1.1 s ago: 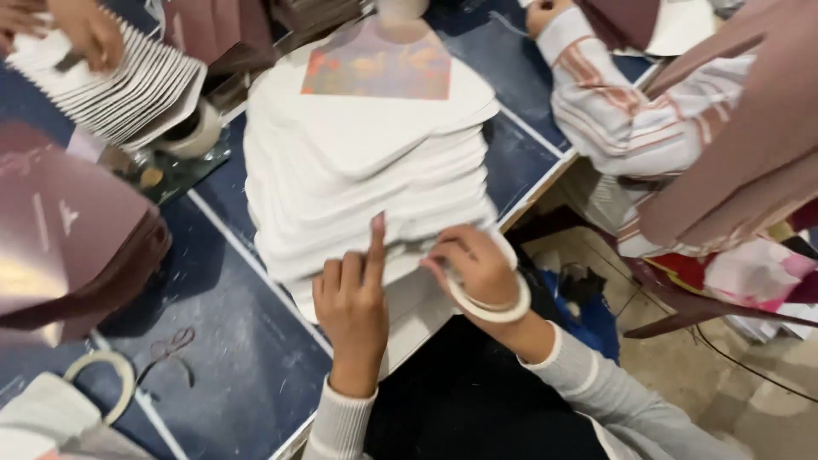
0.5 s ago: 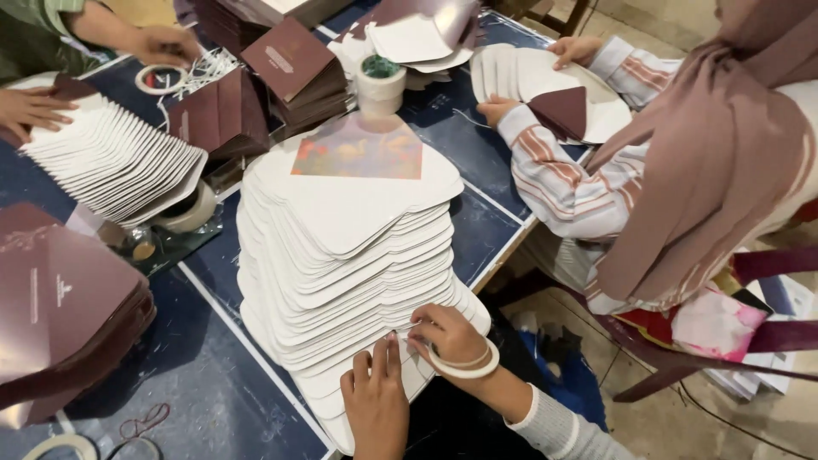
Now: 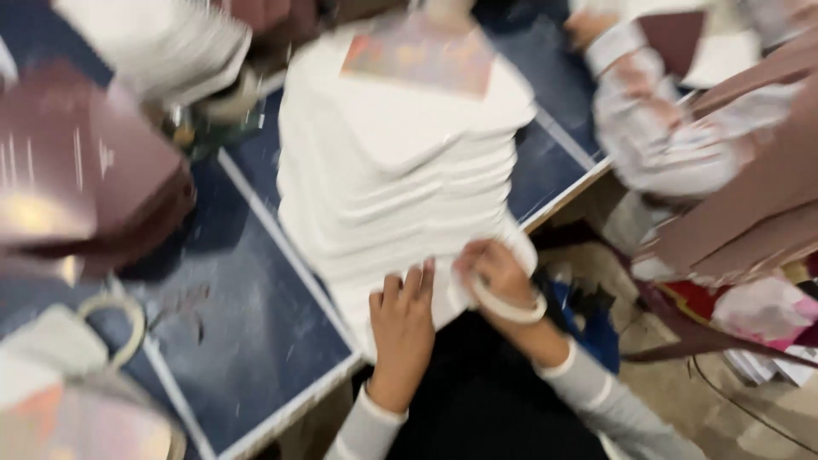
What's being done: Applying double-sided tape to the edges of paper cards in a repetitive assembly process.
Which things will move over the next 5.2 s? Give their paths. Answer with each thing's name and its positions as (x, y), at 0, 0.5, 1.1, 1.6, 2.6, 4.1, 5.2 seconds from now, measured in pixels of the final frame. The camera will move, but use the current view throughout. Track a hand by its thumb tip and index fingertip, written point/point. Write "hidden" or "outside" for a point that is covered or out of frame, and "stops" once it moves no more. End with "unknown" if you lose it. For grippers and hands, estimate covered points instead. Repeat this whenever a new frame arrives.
white double-sided tape roll: (507, 298) (508, 289) (451, 316) (474, 309) (516, 279) (502, 289) (504, 283)
left hand: (425, 298)/(431, 260) (423, 294)/(431, 269) (369, 309)/(338, 263) (385, 309)/(342, 260) (395, 220)/(424, 198) (383, 309)/(351, 263) (396, 261)/(414, 233)
right hand: (463, 267)/(459, 263) (452, 262)/(451, 259) (389, 308)/(398, 303) (412, 289)/(421, 285) (454, 236)/(460, 236) (443, 270)/(455, 269) (451, 249)/(451, 249)

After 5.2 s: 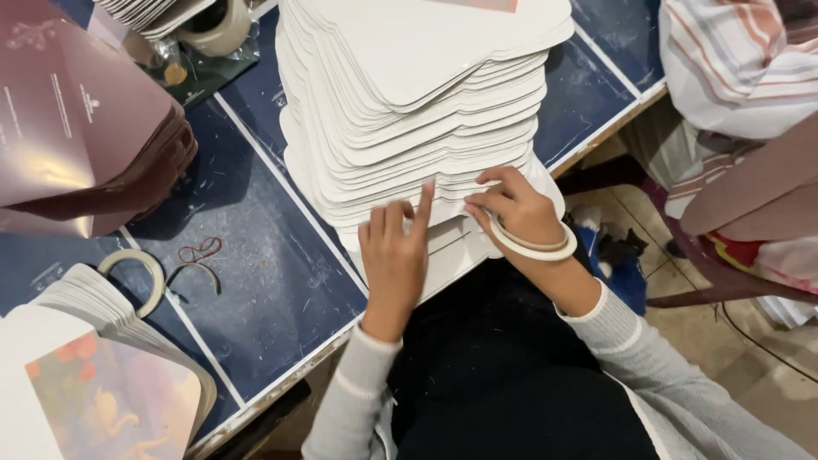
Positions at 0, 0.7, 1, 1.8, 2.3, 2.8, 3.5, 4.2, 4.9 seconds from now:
white double-sided tape roll: (532, 239) (488, 269) (467, 279) (538, 243) (547, 228) (530, 265) (472, 278) (538, 243) (538, 242)
left hand: (412, 216)/(432, 185) (380, 259)/(357, 212) (398, 267)/(355, 217) (465, 249)/(448, 194) (378, 170)/(421, 133) (440, 248)/(456, 218) (401, 262)/(361, 216) (465, 243)/(444, 190) (436, 260)/(446, 232)
right hand: (472, 201)/(472, 201) (427, 250)/(432, 247) (407, 267)/(412, 261) (469, 218)/(485, 215) (468, 188)/(479, 183) (471, 228)/(475, 230) (406, 257)/(415, 258) (470, 215)/(484, 213) (476, 217)/(473, 210)

